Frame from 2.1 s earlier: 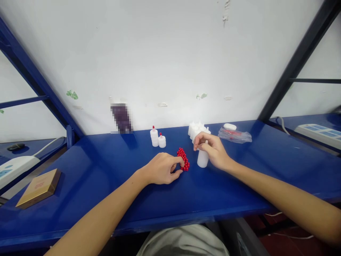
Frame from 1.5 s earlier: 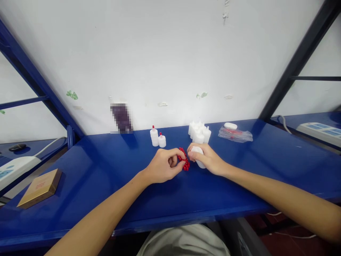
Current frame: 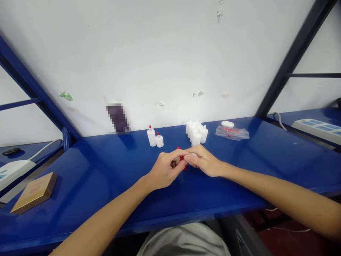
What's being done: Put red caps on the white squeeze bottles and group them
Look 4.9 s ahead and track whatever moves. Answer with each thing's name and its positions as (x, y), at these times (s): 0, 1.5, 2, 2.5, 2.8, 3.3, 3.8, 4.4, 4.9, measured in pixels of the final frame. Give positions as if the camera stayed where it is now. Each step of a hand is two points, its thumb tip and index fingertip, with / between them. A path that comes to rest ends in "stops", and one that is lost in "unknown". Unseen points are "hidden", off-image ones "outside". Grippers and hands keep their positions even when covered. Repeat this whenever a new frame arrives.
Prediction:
white nozzle lid: (191, 156) (159, 136) (159, 136) (159, 136) (159, 136) (159, 136) (159, 136) (159, 136) hidden
white nozzle lid: hidden hidden (190, 151) (192, 149) (191, 150) (189, 155) (189, 158) (156, 126) (158, 132)
small red cap: hidden hidden hidden hidden (187, 164) (182, 155) hidden hidden (157, 127)
left hand: (186, 161)/(191, 158) (159, 135)/(158, 129) (177, 165)/(180, 164) (182, 170)/(187, 169) (183, 164)/(186, 163) (180, 158)/(183, 155) (183, 162)/(186, 160) (153, 123)/(154, 124) (164, 139)/(166, 141)
right hand: (183, 156)/(187, 168) (185, 151)/(188, 160) (186, 155)/(185, 155) (188, 152)/(186, 154) (187, 153)/(185, 155) (184, 158)/(188, 162) (181, 157)/(184, 165) (178, 160)/(189, 162) (191, 146)/(192, 158)

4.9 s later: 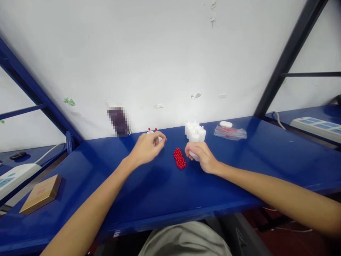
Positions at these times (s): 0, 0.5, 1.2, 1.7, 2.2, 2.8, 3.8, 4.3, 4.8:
white nozzle lid: hidden hidden (189, 156) (180, 154) (172, 152) (153, 150) hidden hidden hidden
small red cap: hidden hidden (182, 160) (175, 155) (168, 150) (152, 146) hidden hidden hidden
left hand: (163, 141)/(166, 142) (178, 171)/(182, 170) (183, 162)/(183, 162) (183, 166)/(185, 163) (170, 150)/(167, 152) (155, 146)/(149, 151) (156, 151)/(162, 149) stops
right hand: (189, 147)/(191, 158) (185, 148)/(188, 161) (186, 150)/(189, 163) (181, 162)/(185, 171) (181, 155)/(180, 158) (180, 159)/(182, 165) stops

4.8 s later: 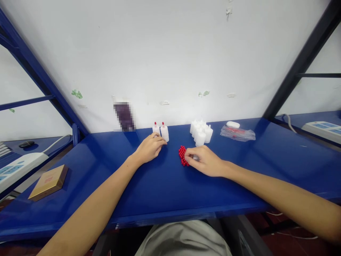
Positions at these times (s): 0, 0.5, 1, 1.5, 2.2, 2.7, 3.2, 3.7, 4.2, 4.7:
white nozzle lid: hidden hidden hidden hidden hidden hidden (197, 156) (179, 147) (165, 140) (154, 135)
small red cap: hidden hidden hidden hidden hidden (191, 164) (193, 159) (174, 146) (161, 137) (151, 131)
left hand: (162, 145)/(169, 145) (169, 150)/(174, 144) (170, 150)/(172, 145) (167, 149)/(168, 146) (183, 163)/(186, 165) (186, 166)/(190, 167) (191, 162)/(193, 161) (190, 164)/(193, 164) (190, 160)/(192, 160) (153, 133)/(153, 133)
right hand: (187, 158)/(187, 164) (187, 158)/(187, 165) (187, 158)/(187, 164) (188, 160)/(188, 165) (192, 149)/(189, 157) (191, 149)/(190, 157) (195, 155)/(190, 161) (192, 164)/(195, 167) (190, 158)/(193, 164) (188, 151)/(194, 162)

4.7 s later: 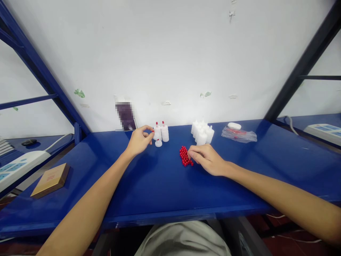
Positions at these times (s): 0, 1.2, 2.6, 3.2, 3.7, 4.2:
stack of white nozzle lids: hidden (204, 155) hidden (220, 136) (210, 127) hidden
white nozzle lid: hidden (203, 151) hidden (158, 134) (158, 137) (159, 137)
small red cap: (153, 131) (158, 136) (158, 136) hidden hidden hidden
small red cap: hidden (194, 166) hidden (155, 131) (157, 132) (158, 133)
left hand: (155, 133)/(154, 133) (191, 166)/(194, 166) (195, 167)/(197, 166) (155, 133)/(154, 132) (158, 133)/(157, 132) (178, 157)/(180, 157)
right hand: (190, 152)/(196, 163) (200, 145)/(199, 157) (196, 164)/(188, 162) (217, 129)/(212, 130) (209, 118)/(206, 117) (204, 130)/(199, 129)

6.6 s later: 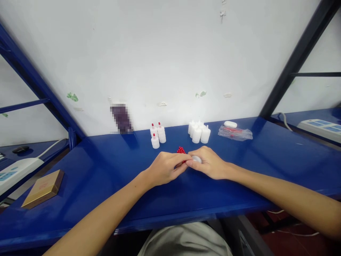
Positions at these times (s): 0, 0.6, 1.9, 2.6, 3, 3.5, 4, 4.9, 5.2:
stack of white nozzle lids: (197, 160) hidden (198, 156) (196, 158) hidden hidden hidden (201, 151) (197, 154)
white nozzle lid: (196, 159) (165, 140) (154, 136) (154, 136) (154, 136) (154, 136) (154, 136) (154, 136) hidden
white nozzle lid: hidden hidden hidden (194, 158) (195, 158) hidden hidden (154, 130) (154, 133)
small red cap: (175, 148) (159, 135) (154, 131) (154, 131) (154, 131) (154, 131) (154, 131) hidden hidden
small red cap: hidden hidden hidden (189, 156) hidden hidden hidden (152, 125) (153, 128)
left hand: (187, 165)/(191, 162) (162, 139)/(161, 140) (185, 166)/(189, 161) (186, 158)/(190, 156) (187, 160)/(192, 157) (191, 162)/(194, 162) (193, 165)/(193, 165) (153, 128)/(153, 127) (154, 129)/(154, 127)
right hand: (184, 163)/(197, 167) (186, 153)/(195, 162) (188, 148)/(195, 159) (191, 152)/(197, 164) (188, 158)/(193, 164) (188, 161)/(193, 168) (187, 163)/(186, 169) (192, 152)/(196, 157) (191, 147)/(190, 156)

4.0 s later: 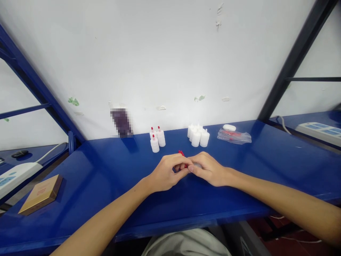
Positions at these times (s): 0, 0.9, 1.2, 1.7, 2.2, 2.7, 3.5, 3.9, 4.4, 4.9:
stack of white nozzle lids: hidden (200, 155) (197, 158) (197, 158) (201, 159) (196, 161) hidden hidden hidden (198, 151)
white nozzle lid: hidden hidden hidden hidden hidden (194, 159) hidden hidden hidden (165, 150)
small red cap: hidden hidden hidden hidden hidden hidden (186, 163) (178, 157) (169, 152) (163, 148)
left hand: (192, 169)/(193, 169) (153, 132)/(152, 131) (154, 133)/(154, 131) (153, 132)/(154, 131) (178, 170)/(183, 167) (181, 173)/(182, 172) (187, 166)/(188, 165) (189, 167)/(191, 166) (190, 167)/(191, 167) (162, 149)/(162, 148)
right hand: (187, 167)/(186, 173) (191, 156)/(195, 161) (190, 151)/(190, 160) (190, 151)/(191, 159) (194, 151)/(196, 161) (189, 155)/(194, 165) (187, 163)/(186, 171) (186, 164)/(193, 174) (186, 163)/(190, 172) (191, 151)/(190, 152)

